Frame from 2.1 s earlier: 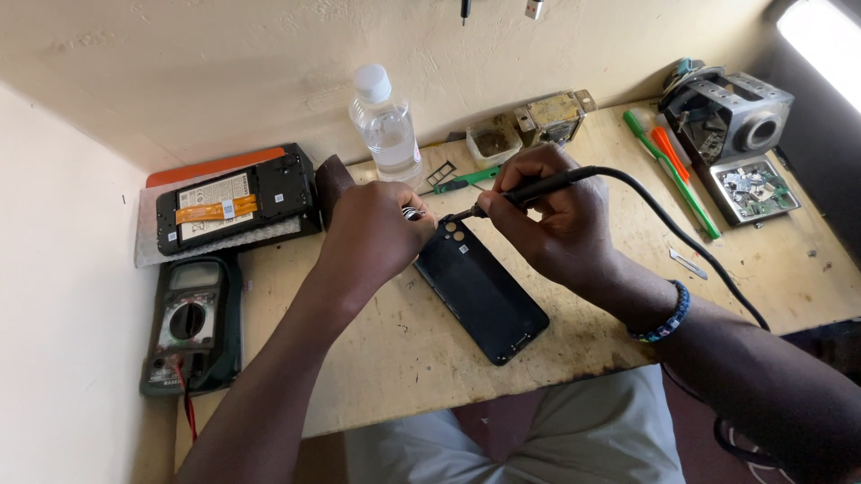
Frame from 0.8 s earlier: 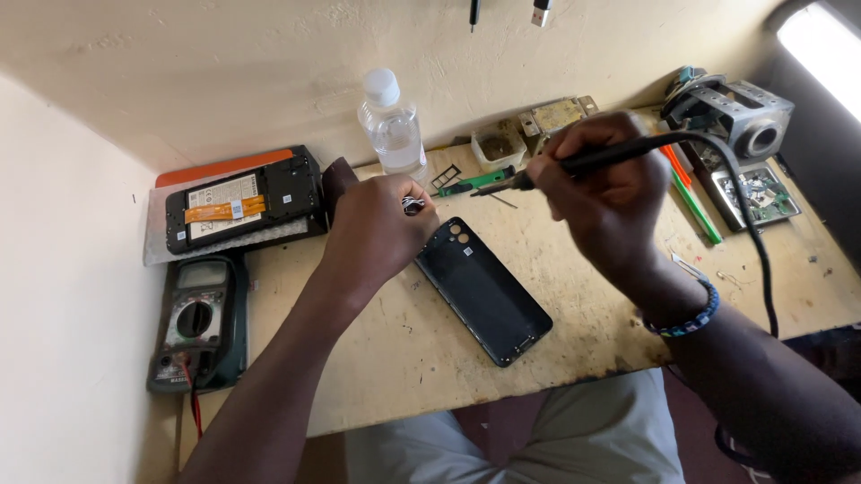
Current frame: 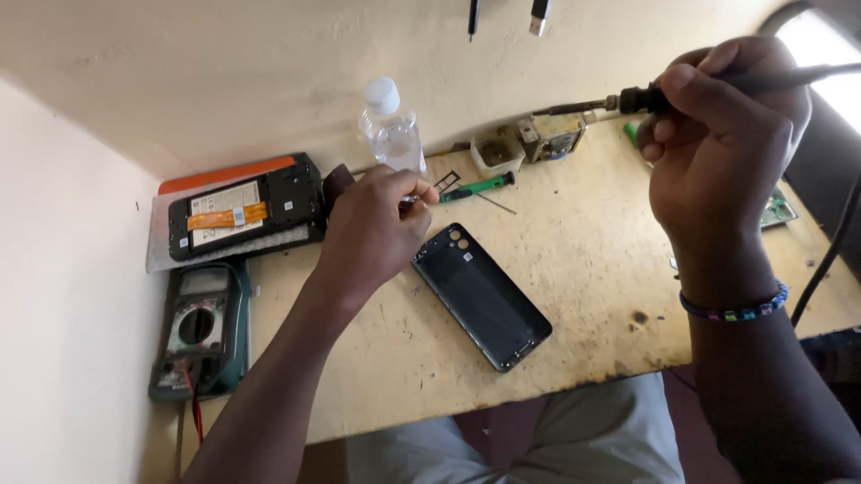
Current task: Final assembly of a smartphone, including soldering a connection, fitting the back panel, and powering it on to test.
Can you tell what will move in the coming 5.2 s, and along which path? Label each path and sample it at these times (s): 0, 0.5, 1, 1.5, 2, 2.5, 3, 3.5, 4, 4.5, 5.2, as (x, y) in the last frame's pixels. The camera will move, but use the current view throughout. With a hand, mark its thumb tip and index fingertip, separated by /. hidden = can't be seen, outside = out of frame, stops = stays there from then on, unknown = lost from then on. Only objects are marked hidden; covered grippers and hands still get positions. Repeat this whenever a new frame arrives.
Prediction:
black soldering iron: (686, 93) (719, 90) (660, 140) (607, 125) (830, 145) stops
black phone back panel: (482, 297) (482, 297) (482, 297) (482, 297) (482, 297) (486, 289) (543, 175) (508, 148) (512, 133) (530, 109) (536, 249)
coil of solder wire: (409, 202) (425, 210) (415, 222) (406, 235) (396, 247) (429, 231) (437, 250) stops
left hand: (419, 207)/(431, 205) (443, 215)/(446, 209) (349, 255)/(346, 245) (367, 238)/(365, 235) (408, 218)/(406, 224) (427, 213)/(436, 211) (449, 209)/(452, 198) (460, 163)/(461, 175) (452, 154)/(454, 169) (258, 232)/(262, 144) (271, 246)/(287, 169)
right hand: (669, 80)/(706, 82) (703, 84)/(746, 93) (617, 120)/(638, 130) (566, 118)/(582, 115) (677, 167)/(691, 143) (470, 244)/(513, 248) (542, 146)/(561, 145) (533, 136)/(536, 129) (541, 202)/(478, 176) (548, 180)/(493, 152) (548, 255)/(551, 237)

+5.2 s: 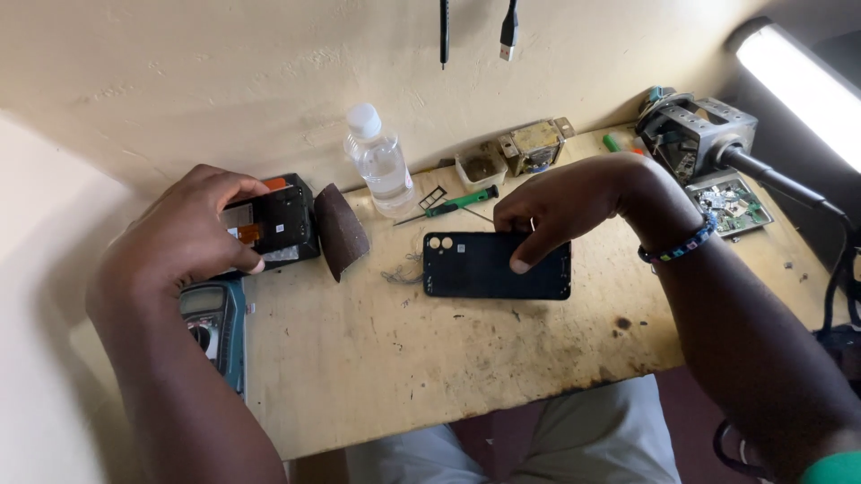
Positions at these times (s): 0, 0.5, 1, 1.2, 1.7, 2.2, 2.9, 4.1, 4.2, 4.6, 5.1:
black phone back panel: (496, 265) (503, 267) (503, 267) (503, 267) (503, 267) (503, 267) (502, 276) (479, 213) (468, 221) (471, 221) (479, 235)
black smartphone: (239, 230) (238, 222) (426, 230) (434, 177) (417, 168) (483, 167) (423, 197) (457, 218) (459, 220) (465, 220) (473, 233)
left hand: (254, 269)/(268, 196) (251, 259)/(261, 181) (406, 247)/(455, 177) (455, 248)/(433, 100) (415, 223)/(421, 107) (409, 291)/(469, 139) (378, 160)/(463, 157) (439, 179)/(472, 197) (440, 180)/(464, 203) (452, 192)/(484, 177) (456, 210)/(506, 190)
right hand: (516, 269)/(521, 251) (496, 237)/(465, 213) (454, 218)/(414, 194) (477, 183)/(443, 158) (496, 135)/(461, 165) (539, 115)/(520, 95) (498, 243)/(498, 245) (476, 229)/(486, 210) (472, 235)/(479, 218) (477, 236)/(463, 199) (475, 197)/(454, 165)

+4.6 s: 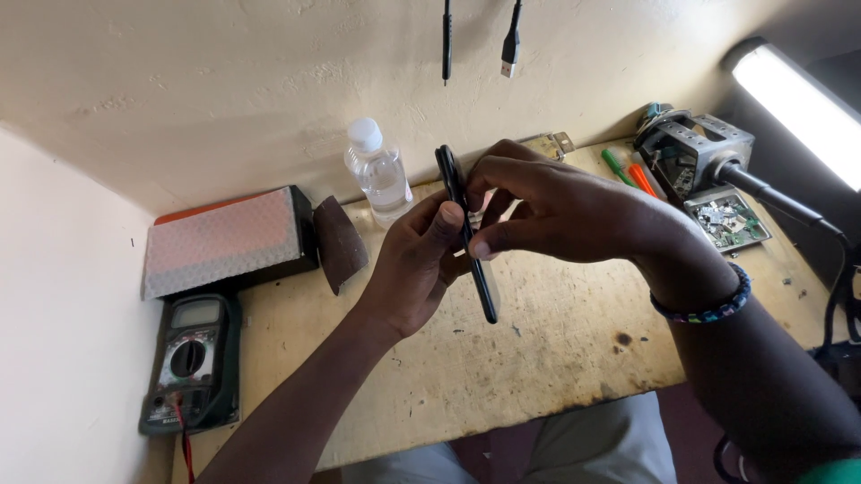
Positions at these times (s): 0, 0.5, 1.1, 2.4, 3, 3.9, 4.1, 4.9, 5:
black phone back panel: (472, 235) (481, 250) hidden hidden hidden hidden hidden hidden hidden
black smartphone: (467, 235) (475, 248) (465, 238) (456, 205) (482, 181) (478, 173) (483, 176) (476, 202) (476, 204)
left hand: (454, 207)/(485, 190) (458, 225)/(506, 204) (466, 204)/(477, 156) (457, 194)/(456, 174) (467, 205)/(460, 191) (442, 191)/(421, 157) (441, 195)/(435, 171) (452, 209)/(453, 193) (454, 210)/(454, 188)
right hand: (478, 250)/(464, 213) (476, 212)/(456, 179) (489, 169)/(450, 145) (495, 143)/(478, 143) (510, 123)/(505, 102) (515, 158)/(504, 137) (507, 174)/(487, 145) (475, 197)/(462, 173) (477, 197)/(461, 176)

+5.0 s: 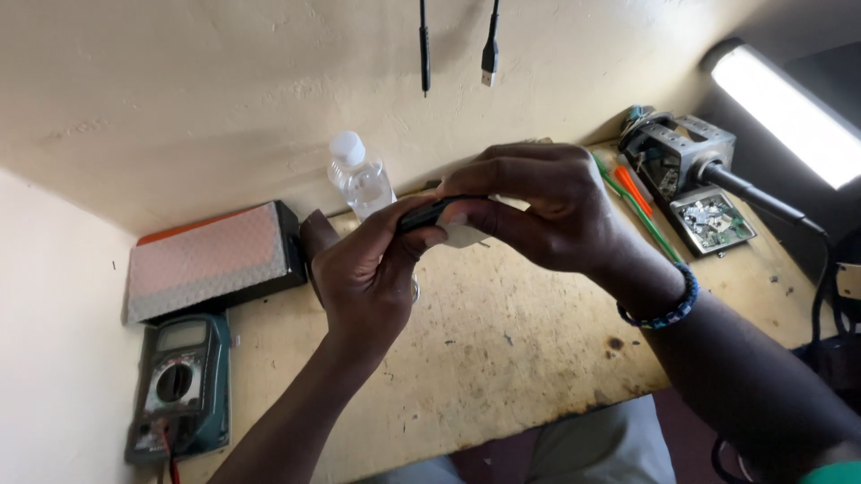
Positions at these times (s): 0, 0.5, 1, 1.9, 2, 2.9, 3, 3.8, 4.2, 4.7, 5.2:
black smartphone: (455, 219) (458, 222) (461, 229) (449, 210) (451, 198) (498, 163) (496, 166) (479, 191) (472, 178) (469, 167) (470, 161)
small green screwdriver: (444, 227) (444, 227) (444, 227) (444, 227) (444, 227) (444, 227) (444, 227) (445, 247) (437, 258) stops
left hand: (434, 225)/(433, 202) (438, 229)/(444, 224) (442, 235)/(448, 231) (452, 233)/(432, 198) (434, 217)/(418, 194) (412, 219)/(418, 203) (395, 239)/(415, 213) (414, 254)/(421, 244) (409, 260)/(406, 256) (403, 266)/(405, 257) (411, 232)/(408, 236)
right hand: (453, 213)/(438, 192) (438, 214)/(423, 189) (441, 210)/(427, 193) (467, 203)/(452, 184) (480, 183)/(472, 161) (512, 158)/(506, 144) (510, 161)/(506, 151) (488, 185)/(478, 170) (484, 175)/(472, 156) (481, 159)/(469, 150) (485, 147)/(470, 147)

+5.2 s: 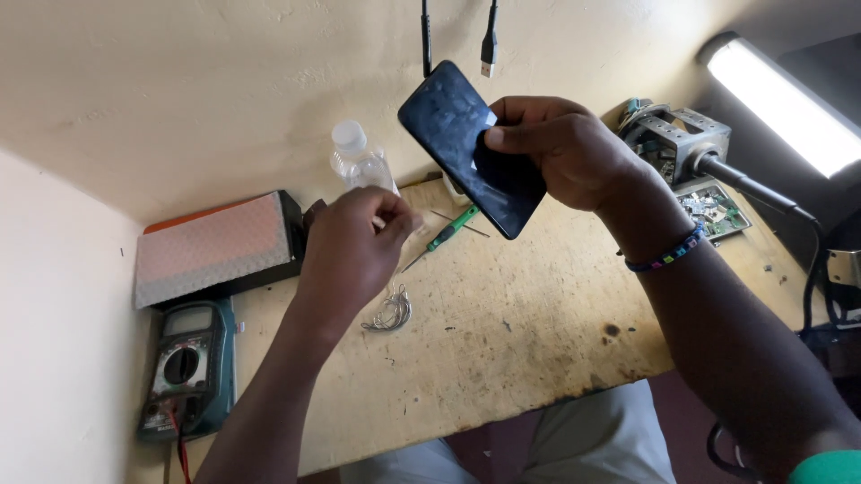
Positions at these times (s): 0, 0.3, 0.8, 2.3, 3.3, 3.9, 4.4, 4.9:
black smartphone: (472, 149) (476, 154) (448, 187) (454, 167) (452, 163) (406, 178) (388, 185) (421, 210)
black SIM tray: hidden (400, 172) (375, 172) (386, 154) hidden hidden hidden hidden
left hand: (414, 220)/(411, 224) (379, 164)/(384, 168) (350, 161)/(362, 172) (367, 165)/(376, 157) (422, 189)/(437, 153) (403, 181)/(422, 167) (405, 163)/(415, 178) (366, 170)/(457, 167)
right hand: (487, 136)/(472, 136) (471, 144)/(463, 143) (432, 175)/(436, 175) (439, 175)/(451, 83) (452, 172)/(454, 114) (453, 197)/(445, 175) (450, 191)/(448, 186) (465, 142)/(467, 153)

